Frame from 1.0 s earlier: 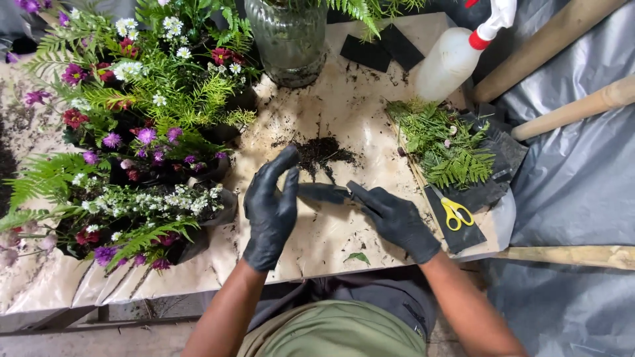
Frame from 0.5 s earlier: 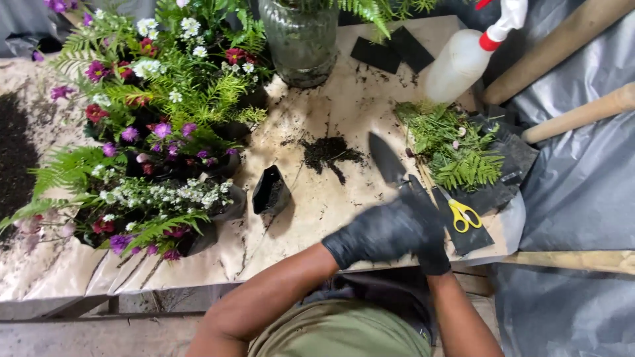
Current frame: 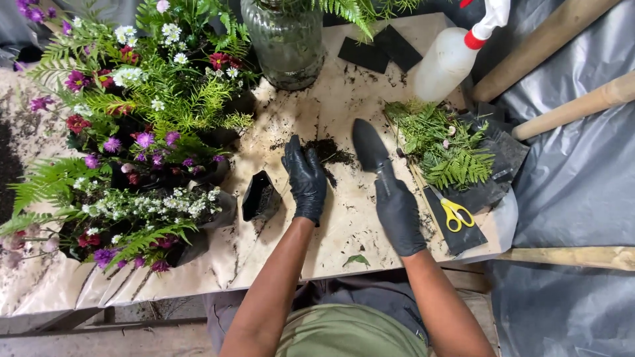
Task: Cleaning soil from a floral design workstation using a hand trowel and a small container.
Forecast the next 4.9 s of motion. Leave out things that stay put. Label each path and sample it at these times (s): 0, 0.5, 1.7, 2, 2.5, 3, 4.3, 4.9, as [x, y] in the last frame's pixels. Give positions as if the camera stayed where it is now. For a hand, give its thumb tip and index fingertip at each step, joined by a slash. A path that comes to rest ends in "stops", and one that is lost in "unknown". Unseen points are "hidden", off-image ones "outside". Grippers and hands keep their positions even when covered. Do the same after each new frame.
black hand trowel: [375, 155] [343, 164] [334, 185] [316, 195] [294, 197] [273, 193] [354, 159] [344, 162]
small black planter bag: [260, 198] [260, 198] [260, 198] [264, 201] [263, 197] [267, 194] stops
left hand: [313, 150]/[297, 137] [319, 142]/[309, 127] [279, 239]/[233, 224] [291, 214]/[235, 197] [268, 199]/[233, 191] [257, 196]/[256, 190] [307, 243]/[304, 231] [315, 225]/[312, 209]
right hand: [369, 187]/[375, 175] [344, 193]/[350, 184] [365, 202]/[357, 189] [342, 202]/[334, 188] [317, 199]/[317, 190] [285, 191]/[290, 195] [377, 183]/[377, 162] [373, 164]/[362, 148]

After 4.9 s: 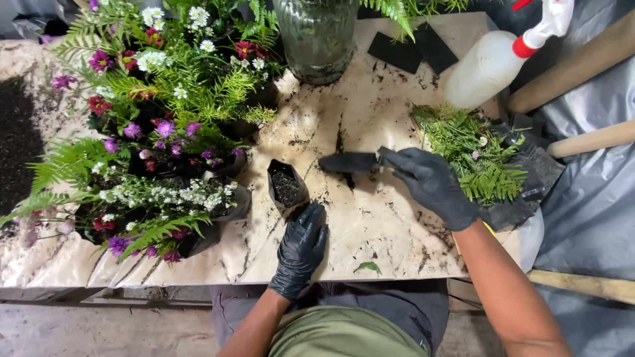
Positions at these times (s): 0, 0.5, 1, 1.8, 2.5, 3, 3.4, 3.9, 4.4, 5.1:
black hand trowel: [361, 163] [348, 158] [361, 164] [400, 176] [352, 177] [349, 183] [343, 182] [318, 179] [332, 179] [378, 153]
left hand: [325, 225]/[324, 209] [325, 223]/[322, 206] [328, 224]/[323, 206] [333, 159]/[319, 142] [334, 153]/[330, 136] [331, 193]/[316, 170] [301, 209]/[248, 183] [312, 201]/[261, 163] [306, 206]/[259, 166] [273, 171]/[270, 162]
right hand: [391, 167]/[381, 150] [376, 164]/[365, 146] [389, 180]/[381, 157] [399, 213]/[405, 196] [352, 214]/[357, 191] [366, 226]/[361, 203] [371, 209]/[363, 196] [347, 214]/[343, 193] [352, 209]/[360, 202] [394, 187]/[398, 164]

